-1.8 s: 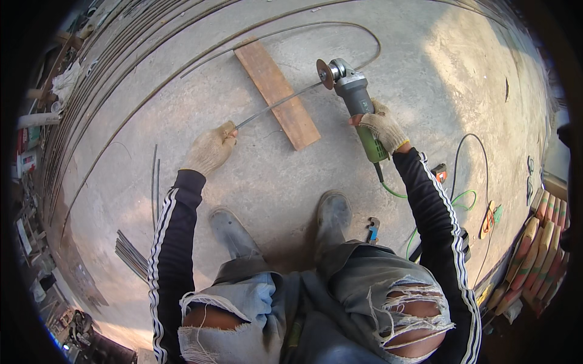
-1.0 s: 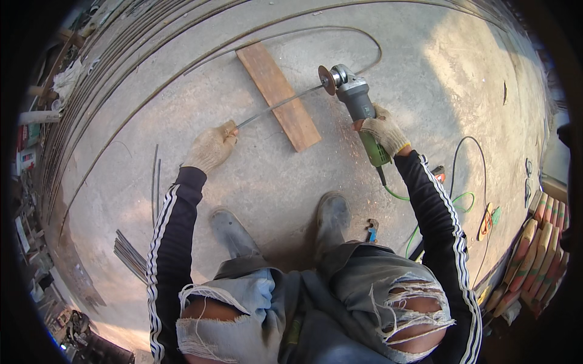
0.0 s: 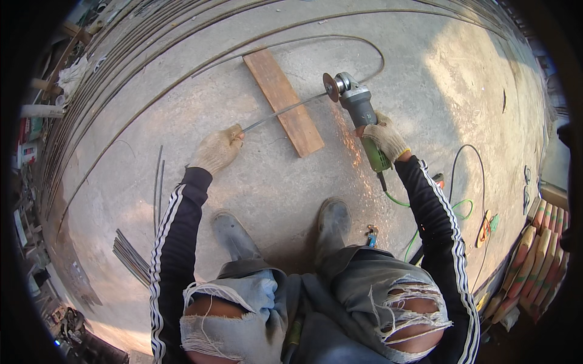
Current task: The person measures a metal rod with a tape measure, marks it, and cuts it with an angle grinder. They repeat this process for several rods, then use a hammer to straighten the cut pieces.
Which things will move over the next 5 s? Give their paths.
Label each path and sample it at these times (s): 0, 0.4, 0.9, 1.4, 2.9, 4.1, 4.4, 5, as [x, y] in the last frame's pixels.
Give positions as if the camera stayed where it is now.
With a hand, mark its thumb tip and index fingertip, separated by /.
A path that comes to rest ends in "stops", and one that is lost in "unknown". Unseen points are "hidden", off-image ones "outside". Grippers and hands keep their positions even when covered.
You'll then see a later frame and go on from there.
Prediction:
green and grey angle grinder: [362, 113] [361, 111] [362, 112] [363, 111] [365, 111] [400, 134] [407, 145] [403, 137]
U-shaped metal rod: [382, 55] [381, 54] [383, 53] [384, 54] [381, 52] [378, 49] [381, 53] [377, 89]
short straight metal rod: [276, 114] [275, 113] [276, 113] [276, 114] [278, 114] [224, 124] stops
short straight metal rod: [254, 50] [254, 50] [254, 49] [255, 50] [254, 50] [264, 48] [269, 54] [263, 102]
left hand: [239, 136]/[236, 128] [239, 136]/[237, 129] [241, 138]/[236, 130] [243, 139]/[238, 132] [243, 137]/[241, 128] [224, 76]/[222, 62] [233, 73]/[228, 71] [221, 124]/[217, 123]
right hand: [358, 133]/[365, 124] [358, 129]/[363, 120] [358, 134]/[364, 123] [362, 130]/[365, 122] [360, 131]/[365, 121] [390, 147]/[395, 144] [397, 157]/[402, 153] [393, 150]/[399, 143]

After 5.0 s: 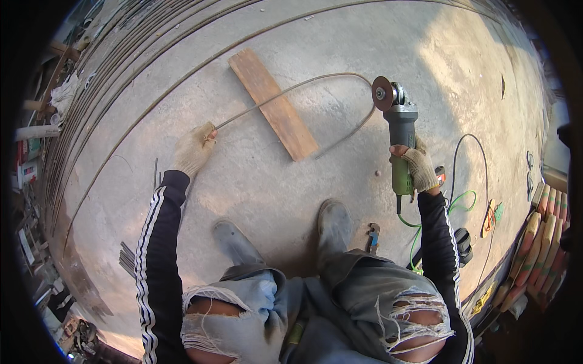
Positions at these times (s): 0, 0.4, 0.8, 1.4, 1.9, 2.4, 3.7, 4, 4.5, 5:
green and grey angle grinder: [402, 134] [374, 121] [360, 117] [347, 112] stops
U-shaped metal rod: [372, 86] [369, 89] [366, 92] [363, 96] [363, 95] [362, 95] [364, 92] stops
short straight metal rod: [255, 107] [255, 120] [252, 122] [256, 119] stops
left hand: [214, 133]/[210, 133] [212, 150]/[208, 149] [211, 151]/[207, 150] [219, 143]/[213, 143] [220, 146]/[212, 139] [220, 146]/[213, 139] [222, 145]/[218, 143] [224, 148]/[216, 141] stops
right hand: [392, 148]/[398, 140] [368, 139]/[372, 127] [355, 133]/[357, 122] [339, 131]/[347, 120] [339, 132]/[345, 118] [338, 131]/[345, 118] [344, 130]/[350, 119] stops

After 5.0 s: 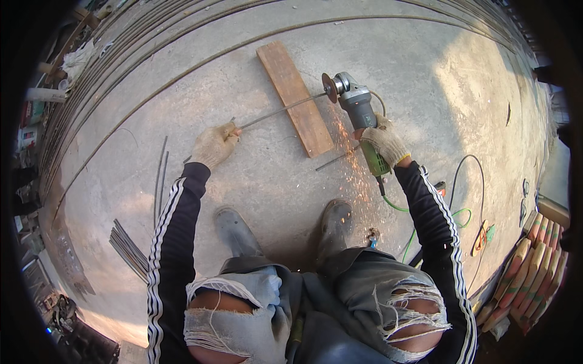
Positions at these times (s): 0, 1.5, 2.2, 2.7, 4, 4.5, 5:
green and grey angle grinder: [363, 116] [362, 115] [362, 116] [372, 117] [383, 119] [361, 132] [349, 134]
short straight metal rod: [277, 112] [277, 112] [277, 112] [270, 110] [177, 141] stops
left hand: [237, 133]/[229, 125] [240, 134]/[232, 126] [240, 134]/[232, 127] [237, 133]/[231, 133] [363, 168]/[361, 162] [342, 177]/[342, 169] [338, 179]/[335, 165]
right hand: [357, 136]/[364, 126] [356, 133]/[363, 125] [357, 136]/[364, 126] [364, 133]/[369, 127] [373, 121]/[374, 121] [353, 133]/[354, 135] [345, 143]/[343, 136]

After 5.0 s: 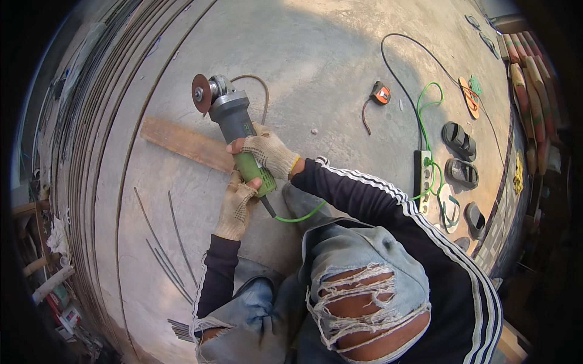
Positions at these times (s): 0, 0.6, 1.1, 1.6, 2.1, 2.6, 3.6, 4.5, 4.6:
green and grey angle grinder: [239, 132] [291, 89] [325, 62] [332, 63] [332, 61] [320, 66] stops
wooden plank: [189, 144] [189, 144] [189, 144] [185, 138] [168, 146] [171, 154] stops
short straight metal rod: [153, 235] [153, 235] [153, 235] [153, 235] [153, 235] [153, 235] [123, 219] [110, 179] [115, 182]
long metal bending tool with blue neck: [357, 194] [357, 194] [357, 194] [357, 194] [357, 194] [357, 194] [357, 194] [378, 243] [377, 246]
left hand: [256, 176]/[254, 163] [245, 188]/[237, 178] [230, 198]/[216, 187] [244, 166]/[243, 146] [218, 182]/[213, 164] [188, 258]/[179, 254] [102, 235]/[101, 227] [114, 173]/[119, 165] [119, 182]/[124, 175]
right hand: [231, 147]/[236, 138] [278, 94]/[289, 87] [322, 59]/[324, 59] [323, 62]/[331, 61] [326, 67]/[341, 56] [260, 128]/[255, 113] [182, 226]/[170, 211] [385, 213]/[388, 209] [389, 222]/[393, 219]

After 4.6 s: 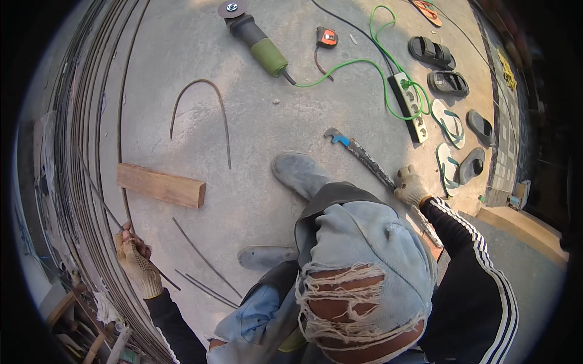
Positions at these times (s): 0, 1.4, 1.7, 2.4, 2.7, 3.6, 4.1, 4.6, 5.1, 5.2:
short straight metal rod: [126, 233] [132, 218] [135, 212] [140, 206] [139, 205] [147, 214] [152, 213] stops
long metal bending tool with blue neck: [390, 184] [184, 169] [184, 168] [183, 171] [184, 171] [192, 182] [191, 175] stops
left hand: [125, 232]/[127, 223] [145, 260]/[150, 249] [149, 257]/[152, 247] [156, 247]/[159, 234] [157, 247]/[159, 237] [166, 255]/[168, 244] [169, 255]/[171, 245] stops
right hand: [392, 156]/[395, 151] [240, 189]/[251, 178] [243, 190]/[254, 178] [247, 199]/[259, 186] [245, 197]/[258, 188] [247, 199]/[263, 191] [246, 195]/[262, 186] [244, 194]/[259, 185] stops

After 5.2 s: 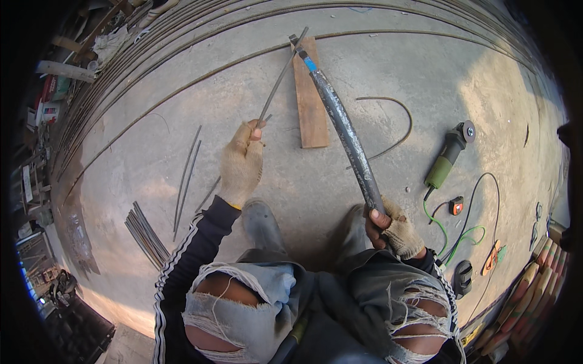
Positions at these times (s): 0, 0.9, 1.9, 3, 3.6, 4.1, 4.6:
short straight metal rod: [275, 88] [274, 91] [202, 84] [255, 89] [259, 91] [256, 91] [256, 95]
long metal bending tool with blue neck: [352, 142] [351, 143] [349, 134] [346, 130] [344, 132] [342, 131] [339, 132]
left hand: [259, 131]/[258, 124] [260, 129]/[262, 127] [195, 116]/[195, 111] [241, 124]/[238, 116] [247, 130]/[242, 121] [243, 129]/[240, 118] [242, 135]/[237, 123]
right hand: [372, 208]/[368, 214] [371, 207]/[367, 213] [364, 198]/[370, 204] [364, 193]/[365, 202] stops

